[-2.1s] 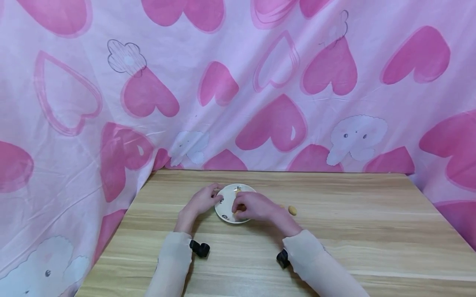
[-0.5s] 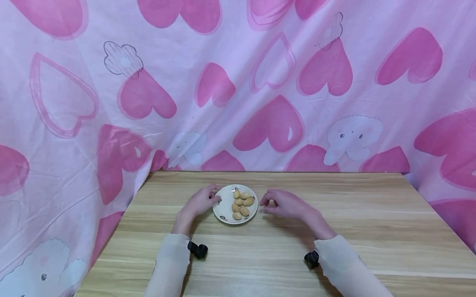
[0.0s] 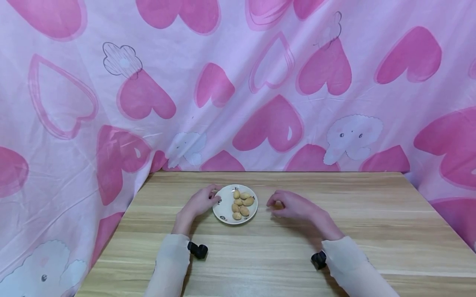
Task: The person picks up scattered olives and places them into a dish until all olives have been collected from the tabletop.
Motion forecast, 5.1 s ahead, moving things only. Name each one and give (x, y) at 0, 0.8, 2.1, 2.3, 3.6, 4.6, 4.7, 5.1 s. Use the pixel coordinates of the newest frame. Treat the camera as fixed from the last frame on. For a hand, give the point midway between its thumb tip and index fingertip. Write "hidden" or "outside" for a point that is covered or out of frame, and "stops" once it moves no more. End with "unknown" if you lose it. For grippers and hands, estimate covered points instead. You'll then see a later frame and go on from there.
yellow-brown olive: hidden (278, 208) (265, 207) (261, 207) (239, 206) (226, 213) stops
right hand: (271, 212) (278, 213) (265, 209) (262, 208) (239, 208) (226, 215) (226, 215) (234, 212)

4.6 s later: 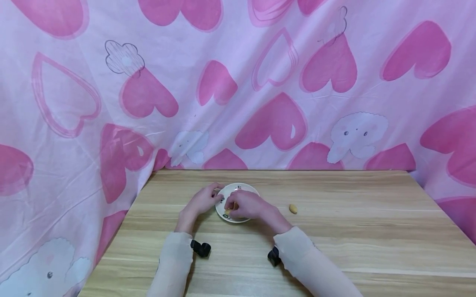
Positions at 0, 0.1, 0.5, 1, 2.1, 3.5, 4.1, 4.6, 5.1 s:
yellow-brown olive: hidden hidden hidden hidden (270, 213) (260, 208) (251, 205) (244, 202) (239, 201)
right hand: (229, 213) (229, 213) (236, 211) (251, 211) (268, 214) (257, 212) (250, 208) (243, 205) (236, 204)

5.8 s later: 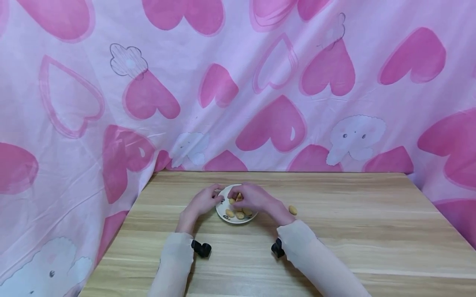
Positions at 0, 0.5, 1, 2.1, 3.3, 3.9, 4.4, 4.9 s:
yellow-brown olive: (292, 210) (292, 210) (292, 210) hidden (286, 207) (272, 202) (253, 199) (239, 197)
right hand: (231, 204) (228, 206) (236, 205) (271, 202) (286, 211) (270, 205) (253, 203) (237, 200)

